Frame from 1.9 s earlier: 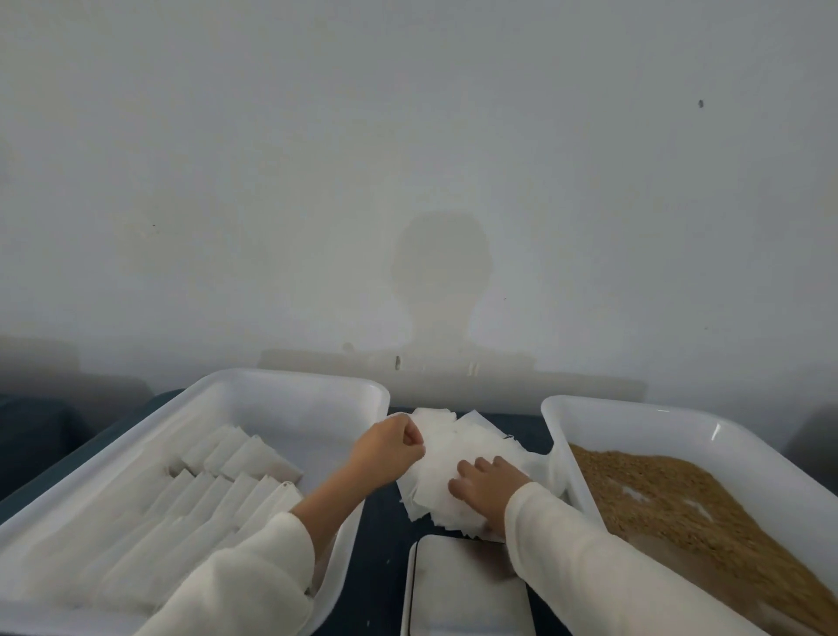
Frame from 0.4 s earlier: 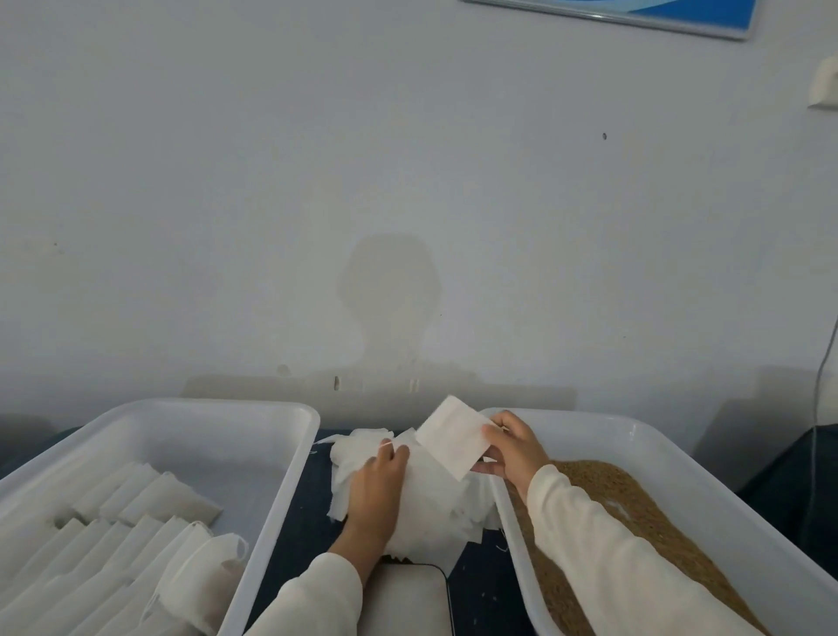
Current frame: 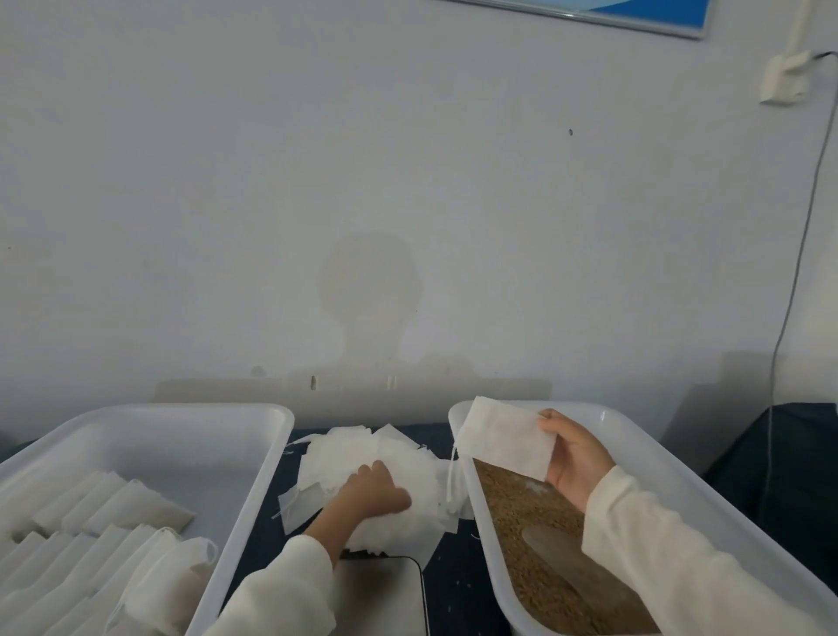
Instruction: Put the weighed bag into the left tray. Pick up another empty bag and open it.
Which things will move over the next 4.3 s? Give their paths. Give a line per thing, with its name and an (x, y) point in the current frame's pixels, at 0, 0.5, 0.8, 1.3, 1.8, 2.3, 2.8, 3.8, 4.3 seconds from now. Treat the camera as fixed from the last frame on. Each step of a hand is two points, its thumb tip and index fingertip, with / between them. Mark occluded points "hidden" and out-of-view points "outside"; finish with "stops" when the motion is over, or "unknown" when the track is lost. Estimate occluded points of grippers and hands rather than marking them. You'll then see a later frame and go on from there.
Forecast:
white drawstring filter bag: (507, 438) (594, 502) (577, 543) (586, 541) (585, 535) (584, 535) (588, 538) (580, 524) (590, 548)
left hand: (402, 489)/(390, 471) (571, 490)/(580, 495) (581, 533)/(575, 521) (590, 501)/(592, 528) (588, 515)/(584, 527) (587, 502)/(586, 526) (585, 515)/(583, 530) (556, 504)/(574, 518) (594, 527)/(587, 530)
right hand: (537, 422)/(551, 431) (620, 497)/(628, 500) (577, 496)/(588, 520) (577, 501)/(573, 516) (575, 499)/(568, 513) (575, 502)/(576, 521) (578, 495)/(583, 523) (593, 514)/(603, 530) (606, 503)/(601, 521)

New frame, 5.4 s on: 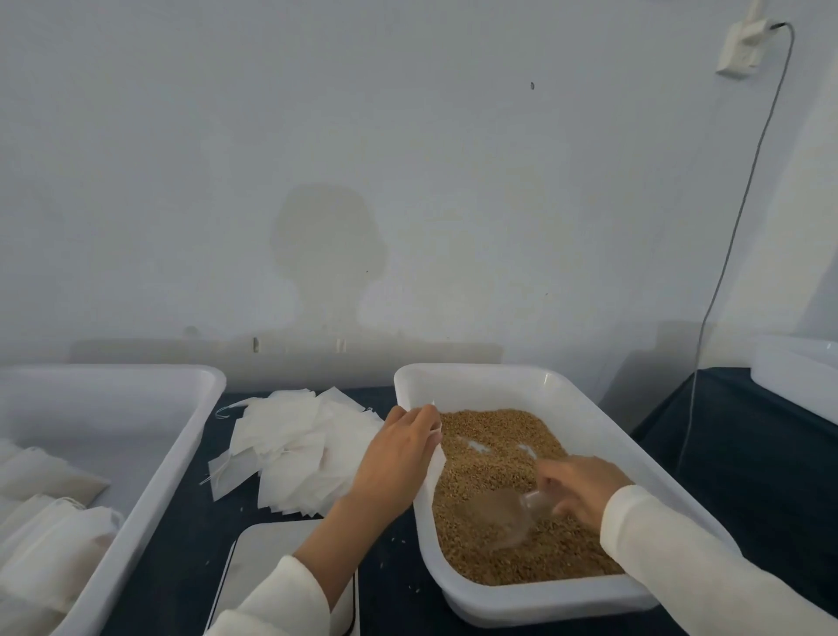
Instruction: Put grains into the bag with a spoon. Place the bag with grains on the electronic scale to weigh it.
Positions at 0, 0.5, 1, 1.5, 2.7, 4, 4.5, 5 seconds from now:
white drawstring filter bag: (433, 462) (460, 451) (498, 469) (501, 482) (482, 460) (307, 507) (301, 534) (301, 538)
clear plastic scoop: (505, 514) (546, 481) (576, 464) (571, 452) (565, 459) (489, 500) stops
left hand: (440, 424)/(441, 426) (470, 437)/(470, 439) (506, 464)/(499, 460) (518, 478)/(511, 473) (483, 428)/(479, 433) (289, 500)/(277, 508) (266, 521)/(255, 501) (233, 515)/(221, 496)
right hand: (548, 498)/(538, 490) (613, 500)/(611, 489) (647, 465)/(645, 456) (634, 423)/(626, 418) (621, 492)/(621, 477) (329, 495)/(341, 505) (338, 517)/(336, 502) (366, 508)/(363, 490)

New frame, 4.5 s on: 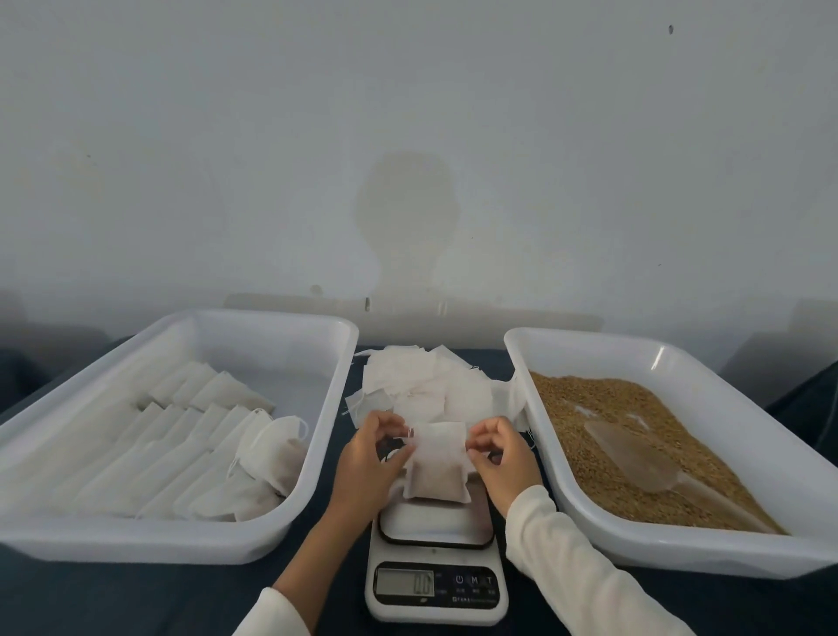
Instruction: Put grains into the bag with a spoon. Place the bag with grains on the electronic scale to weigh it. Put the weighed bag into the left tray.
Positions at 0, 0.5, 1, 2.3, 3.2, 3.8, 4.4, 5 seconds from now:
white drawstring filter bag: (437, 462) (436, 466) (436, 465) (267, 377) (251, 394) stops
white drawstring filter bag: hidden hidden hidden hidden hidden hidden (486, 325) (644, 440)
left hand: (412, 446)/(403, 428) (384, 438)/(375, 422) (416, 439)/(402, 423) (253, 368)/(248, 369) (319, 342)/(314, 336) (330, 362)/(328, 354) (478, 322)/(462, 320) (634, 402)/(635, 418)
right hand: (469, 452)/(470, 438) (493, 449)/(490, 432) (469, 445)/(473, 432) (344, 379)/(333, 370) (440, 371)/(430, 369) (405, 382)/(402, 362) (498, 298)/(501, 315) (638, 410)/(632, 416)

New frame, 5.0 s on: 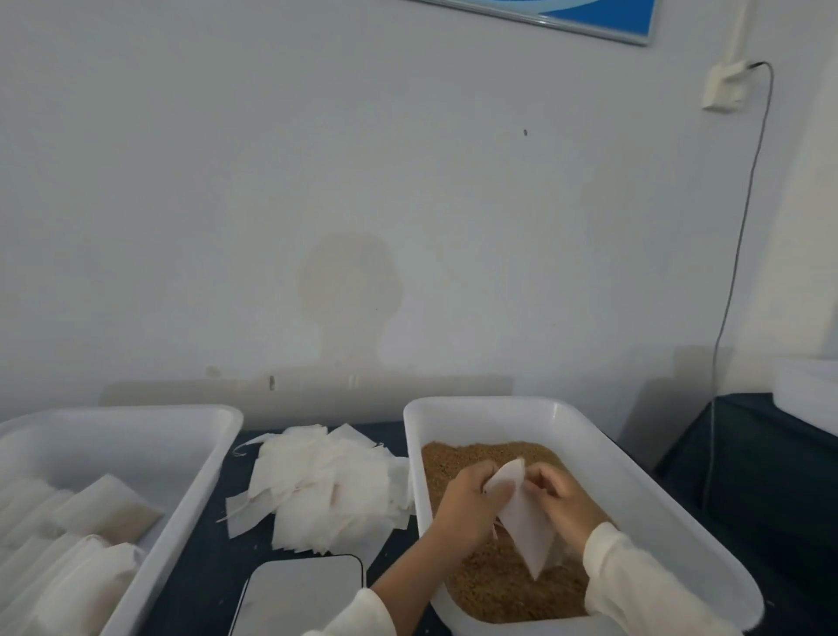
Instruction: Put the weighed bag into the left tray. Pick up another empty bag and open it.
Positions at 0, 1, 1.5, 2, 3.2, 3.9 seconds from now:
white drawstring filter bag: (522, 515) (515, 519) (515, 519) (516, 525) (527, 550) (463, 504)
clear plastic scoop: (555, 551) (555, 551) (555, 551) (555, 551) (556, 542) (541, 563)
left hand: (507, 476)/(509, 493) (508, 485)/(520, 503) (510, 478)/(522, 500) (511, 480)/(520, 504) (524, 516)/(513, 520) (478, 480)/(478, 477)
right hand: (519, 481)/(514, 487) (511, 474)/(516, 492) (513, 475)/(517, 493) (508, 474)/(510, 491) (557, 550)/(573, 543) (575, 540)/(557, 524)

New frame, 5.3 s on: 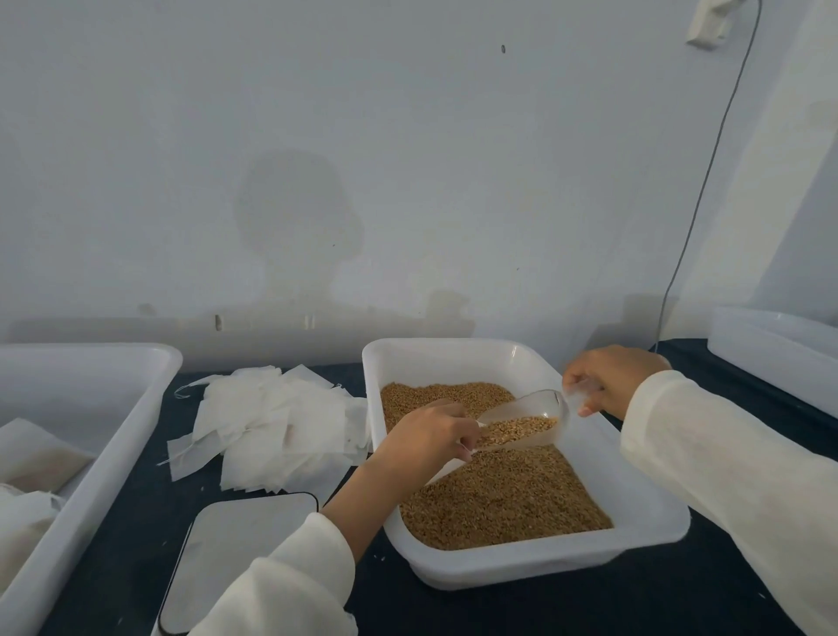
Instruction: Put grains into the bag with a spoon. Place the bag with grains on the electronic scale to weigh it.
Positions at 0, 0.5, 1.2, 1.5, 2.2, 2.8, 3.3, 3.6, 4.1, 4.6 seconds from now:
white drawstring filter bag: (449, 467) (446, 471) (452, 460) (443, 430) (413, 408) (301, 498) (261, 534) (266, 520) (259, 524) (259, 524)
clear plastic scoop: (526, 421) (522, 419) (523, 414) (527, 395) (477, 456) (485, 456) stops
left hand: (474, 445)/(470, 440) (474, 445)/(469, 441) (465, 430)/(461, 431) (441, 397)/(439, 404) (397, 368)/(396, 376) (280, 469)/(272, 455) (240, 509)/(219, 518) (234, 499)/(223, 490) (194, 496)/(184, 484) (196, 504)/(190, 490)
right hand: (580, 409)/(565, 390) (574, 404)/(558, 386) (577, 407)/(564, 389) (574, 427)/(576, 415) (481, 437)/(483, 418) (309, 470)/(306, 473) (278, 496)/(277, 505) (282, 488)/(280, 490) (320, 533)/(314, 493) (331, 522)/(318, 491)

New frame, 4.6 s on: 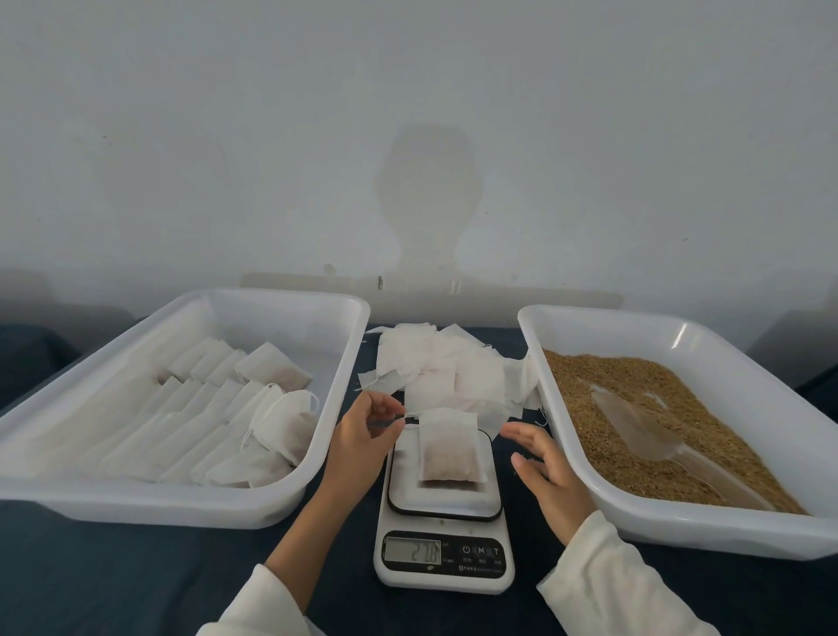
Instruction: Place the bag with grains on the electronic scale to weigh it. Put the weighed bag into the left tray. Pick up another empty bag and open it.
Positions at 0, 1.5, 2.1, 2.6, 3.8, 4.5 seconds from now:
white drawstring filter bag: (449, 446) (310, 334) (294, 373) (276, 374) stops
white drawstring filter bag: hidden hidden hidden hidden (540, 328) (677, 425)
left hand: (401, 420)/(399, 409) (307, 317)/(297, 321) (278, 369)/(278, 367) (354, 311)/(352, 309) (466, 342)/(461, 339) (660, 425)/(647, 403)
right hand: (509, 456)/(499, 428) (318, 318)/(317, 300) (301, 353)/(298, 340) (467, 308)/(456, 302) (558, 317)/(552, 310) (709, 397)/(702, 408)

